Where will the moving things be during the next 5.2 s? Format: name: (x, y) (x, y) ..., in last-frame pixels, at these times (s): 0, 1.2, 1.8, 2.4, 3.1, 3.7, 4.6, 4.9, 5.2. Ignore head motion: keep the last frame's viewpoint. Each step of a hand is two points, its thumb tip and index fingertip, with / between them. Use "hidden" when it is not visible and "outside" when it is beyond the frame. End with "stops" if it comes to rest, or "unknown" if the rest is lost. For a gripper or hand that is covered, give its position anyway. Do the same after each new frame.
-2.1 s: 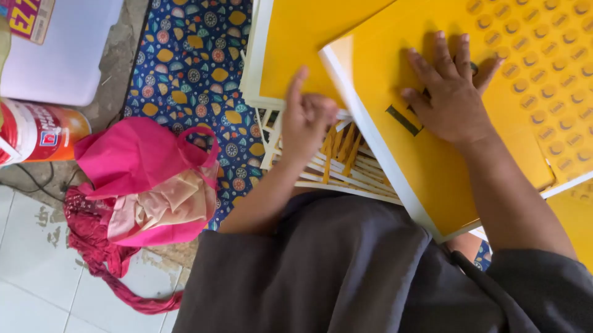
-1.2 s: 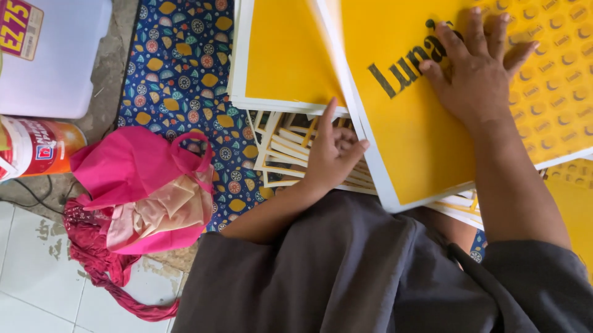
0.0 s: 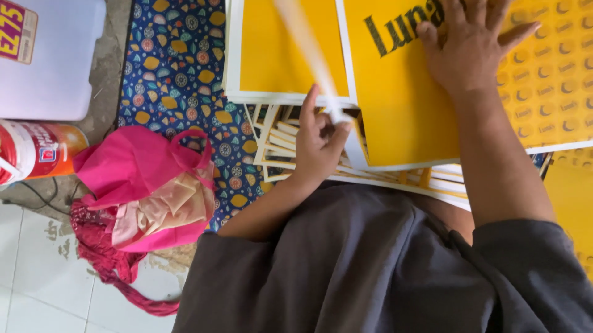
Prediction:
yellow Luna's doughnut box sheet: (510, 56) (523, 60) (533, 55) (530, 55) (524, 57) (524, 51) (464, 9) (464, 6) (466, 2)
white paper trim strip: (361, 165) (357, 142) (448, 122) (464, 138) (471, 140) (461, 150) (512, 161) (506, 163) (500, 175)
left hand: (347, 129)/(316, 91) (347, 144)/(319, 100) (416, 98)/(427, 71) (427, 100)/(412, 47) (482, 90)/(503, 61) (483, 88)/(507, 62) (514, 77)/(541, 30) (530, 77)/(547, 26) (531, 72)/(543, 21)
right hand: (424, 23)/outside (455, 46)/outside (450, 141)/(438, 140) (466, 151)/(453, 151) (490, 144)/(477, 149) (481, 154)/(469, 160) (535, 164)/(514, 171) (525, 165)/(511, 168) (516, 180)/(501, 193)

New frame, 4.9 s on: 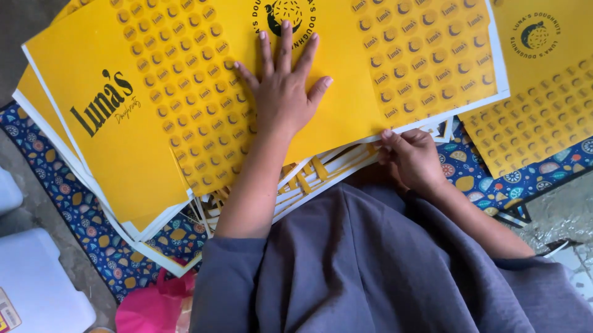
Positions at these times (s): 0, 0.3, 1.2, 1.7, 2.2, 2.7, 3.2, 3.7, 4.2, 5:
yellow Luna's doughnut box sheet: (246, 60) (241, 59) (240, 45) (239, 46) (240, 39) (239, 42) (246, 46) (252, 40) stops
white paper trim strip: (389, 133) (398, 143) (488, 127) (490, 97) (480, 87) (474, 77) (496, 73) (519, 10) outside outside
left hand: (329, 75)/(315, 36) (326, 72)/(311, 34) (316, 83)/(303, 42) (313, 95)/(305, 51) (312, 97)/(305, 54) (314, 101)/(307, 56) (312, 114)/(308, 69) (312, 121)/(307, 75) (313, 123)/(310, 79) (312, 126)/(311, 82)
right hand: (388, 132)/(381, 141) (396, 146)/(394, 162) (513, 105)/(491, 121) (516, 105)/(494, 84) (486, 67)/(479, 67) (477, 65)/(471, 72) (502, 34)/(484, 33) (516, 15)/(507, 19) outside outside

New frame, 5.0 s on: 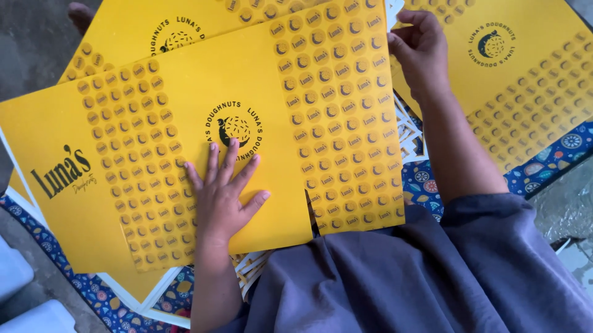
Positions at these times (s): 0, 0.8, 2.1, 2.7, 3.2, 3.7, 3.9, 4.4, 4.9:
yellow Luna's doughnut box sheet: (199, 139) (199, 141) (450, 53) (459, 56) (465, 52) (445, 141) stops
left hand: (269, 192)/(258, 156) (270, 189)/(257, 154) (352, 143)/(351, 109) (352, 138)/(349, 109) (350, 140)/(346, 110) (326, 134)/(317, 104) (290, 142)/(258, 113) (248, 203)/(209, 181) (236, 209)/(221, 188)
right hand: (389, 37)/(402, 18) (407, 55)/(408, 38) (509, 132)/(514, 129) (504, 143)/(508, 141) (501, 140)/(528, 139) (490, 135)/(528, 131) (429, 101)/(452, 81) (295, 164)/(281, 145) (308, 162)/(295, 147)

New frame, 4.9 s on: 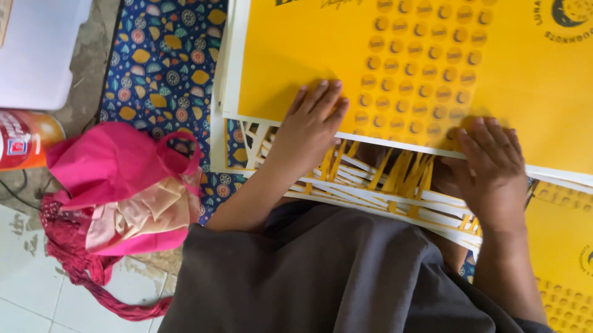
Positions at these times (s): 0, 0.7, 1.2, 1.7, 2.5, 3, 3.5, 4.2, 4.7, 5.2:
yellow Luna's doughnut box sheet: (463, 60) (437, 49) (476, 50) (468, 49) (425, 56) (403, 71) (417, 77) (437, 82) (457, 83) (470, 80)
white paper trim strip: hidden (406, 137) (418, 158) (391, 189) (347, 210) (323, 179) (305, 151) (339, 169) (320, 168) (316, 160)
left hand: (334, 132)/(344, 100) (346, 119)/(346, 120) (304, 127)/(306, 132) (339, 140)/(341, 112) (277, 46)/(265, 26) (276, 127)/(271, 126) (266, 130)/(259, 124) (324, 143)/(327, 145) (330, 153)/(328, 152) (318, 150)/(318, 149)
right hand: (451, 156)/(461, 132) (532, 143)/(515, 142) (575, 155)/(569, 146) (421, 120)/(438, 83) (420, 130)/(427, 102) (348, 118)/(350, 75) (340, 88)/(352, 45) (384, 70)/(393, 39) (410, 37)/(422, 42) (417, 73)/(431, 36)

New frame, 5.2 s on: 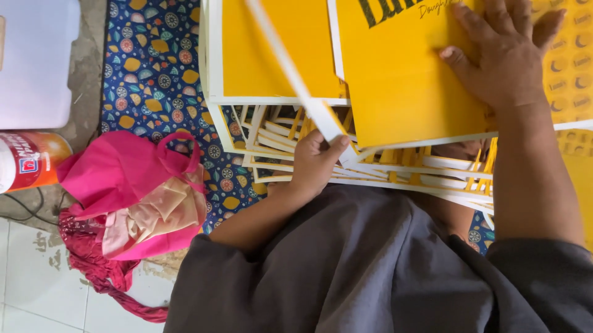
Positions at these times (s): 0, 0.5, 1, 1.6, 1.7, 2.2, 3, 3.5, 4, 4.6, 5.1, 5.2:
yellow Luna's doughnut box sheet: (510, 51) (505, 52) (515, 61) (521, 63) (523, 62) (534, 61) (529, 46) (494, 44) (491, 45) (462, 25) outside outside
white paper trim strip: (347, 153) (376, 125) (403, 127) (401, 145) (401, 152) (422, 178) (431, 149) (456, 131) (442, 142) (525, 153) (509, 146) (523, 145)
left hand: (345, 142)/(344, 141) (307, 134)/(319, 147) (375, 94)/(382, 77) (366, 94)/(373, 77) (363, 95)/(368, 79) (367, 98)/(368, 75) (380, 122)/(385, 80) (375, 99)/(385, 65) (429, 70)/(436, 27) (377, 80)/(388, 43) (472, 60)/(489, 11) (471, 61)/(480, 13)
right hand: (448, 49)/(461, 7) (463, 87)/(458, 93) (403, 126)/(388, 138) (397, 146)/(383, 156) (397, 152)/(386, 161) (418, 183)/(410, 189) (421, 150)/(420, 159) (453, 130)/(437, 136) (438, 142)/(426, 152) (528, 148)/(509, 151) (502, 141)/(471, 152) (520, 139)/(487, 151)

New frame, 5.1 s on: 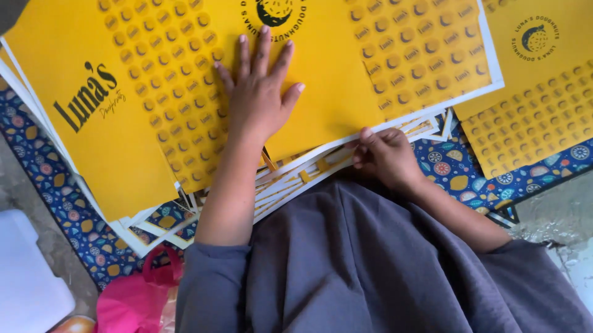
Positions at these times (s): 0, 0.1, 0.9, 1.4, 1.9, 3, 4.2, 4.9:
yellow Luna's doughnut box sheet: (236, 56) (230, 51) (224, 43) (231, 39) (230, 34) (245, 31) (245, 43) (246, 49)
white paper trim strip: (366, 132) (374, 128) (393, 121) (409, 131) (406, 128) (420, 165) (422, 172) (425, 170)
left hand: (300, 81)/(290, 42) (298, 83)/(286, 46) (291, 85)/(278, 46) (289, 86)/(279, 47) (286, 91)/(277, 52) (289, 108)/(287, 68) (284, 128)/(286, 91) (285, 131)/(286, 93)
right hand: (365, 129)/(351, 147) (378, 121)/(361, 141) (458, 86)/(449, 96) (464, 101)/(449, 108) (463, 63)/(457, 71) (484, 29)/(482, 20) (489, 37)/(484, 27) outside/(534, 0)

